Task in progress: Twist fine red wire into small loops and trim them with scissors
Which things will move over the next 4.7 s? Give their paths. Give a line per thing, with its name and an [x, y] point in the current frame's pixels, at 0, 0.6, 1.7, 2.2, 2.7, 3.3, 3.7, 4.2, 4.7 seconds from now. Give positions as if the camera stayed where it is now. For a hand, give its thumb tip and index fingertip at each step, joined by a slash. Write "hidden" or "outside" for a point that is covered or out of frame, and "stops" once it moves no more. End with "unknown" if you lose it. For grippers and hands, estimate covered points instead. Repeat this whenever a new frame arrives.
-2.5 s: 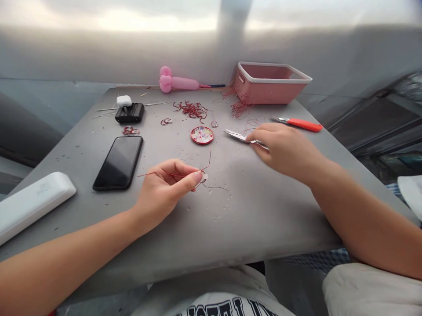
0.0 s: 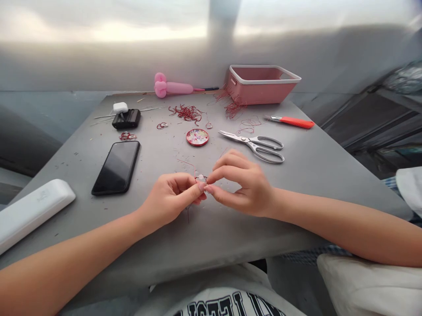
red wire loop with white bead: [201, 181] [196, 173] [176, 157] [186, 163] [190, 167] [193, 171] [189, 167] [195, 169] [192, 169]
left hand: [210, 185]/[205, 198] [203, 176]/[202, 188] [186, 158]/[186, 166] [192, 163]/[194, 173] [199, 171]/[194, 182] [202, 174]/[197, 187] [199, 169]/[196, 180] [201, 174]/[196, 181] [200, 171]/[198, 176]
right hand: [207, 185]/[211, 187] [210, 193]/[208, 199] [217, 139]/[201, 118] [203, 186]/[197, 179] [209, 188]/[209, 194] [207, 195]/[216, 203] [221, 231]/[212, 202] [199, 184]/[199, 183] [202, 178]/[202, 178]

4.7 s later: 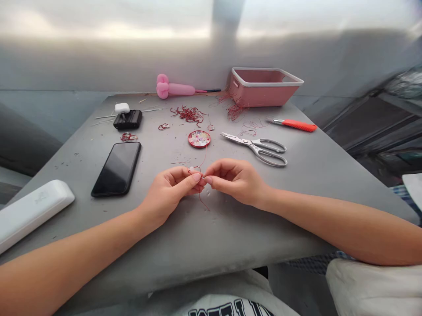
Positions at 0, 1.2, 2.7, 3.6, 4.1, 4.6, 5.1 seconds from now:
red wire loop with white bead: [195, 171] [204, 178] [212, 188] [244, 121] [245, 123] [246, 126] [247, 129]
small red wire loop with bead: [211, 127] [211, 127] [211, 127] [211, 127] [211, 127] [211, 122] [205, 183]
left hand: [203, 174]/[201, 179] [208, 183]/[201, 191] [208, 191]/[206, 190] [200, 177]/[198, 161] [201, 176]/[201, 166] [199, 174]/[199, 166] [210, 187]/[206, 185]
right hand: [205, 181]/[205, 181] [211, 176]/[211, 180] [214, 181]/[216, 185] [245, 118]/[246, 122] [235, 118]/[229, 120] [211, 122]/[213, 123] [206, 178]/[213, 180]

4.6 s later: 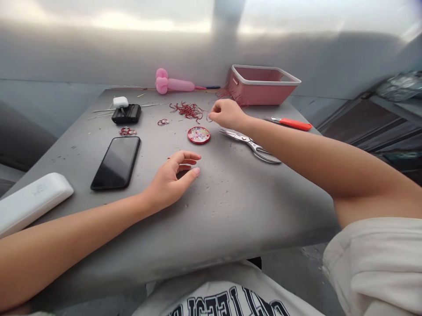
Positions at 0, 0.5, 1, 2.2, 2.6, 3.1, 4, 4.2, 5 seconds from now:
small red wire loop with bead: [210, 118] [204, 176] [206, 175] [204, 183] [201, 183] [206, 184] [206, 181] [205, 182] [209, 190]
left hand: [199, 169]/[198, 161] [209, 180]/[205, 179] [206, 178]/[200, 176] [206, 181]/[205, 187] [203, 179]/[203, 185] [203, 185]/[204, 192] [203, 180]/[206, 182] [203, 181]/[207, 182] [206, 188]/[210, 194]
right hand: [210, 118]/[212, 120] [206, 171]/[212, 174] [209, 172]/[211, 174] [209, 182]/[215, 185] [212, 186]/[207, 192] [206, 186]/[209, 187] [207, 181]/[206, 185] [207, 184]/[206, 185] [216, 181]/[216, 185]

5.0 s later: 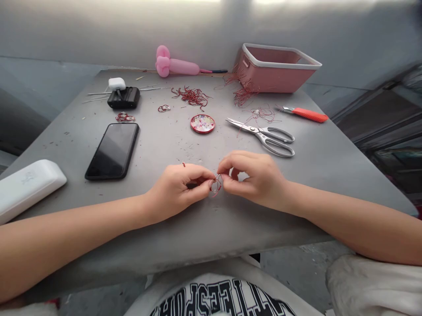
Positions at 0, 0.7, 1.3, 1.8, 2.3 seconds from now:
small red wire loop with bead: [216, 184] [217, 186] [210, 190] [207, 185] [208, 167]
left hand: [211, 182]/[215, 188] [211, 183]/[212, 195] [202, 186]/[206, 192] [200, 180]/[200, 186] [198, 168]/[206, 172]
right hand: [223, 174]/[222, 178] [224, 175]/[225, 184] [218, 187]/[226, 197] [222, 187]/[224, 197] [220, 160]/[228, 172]

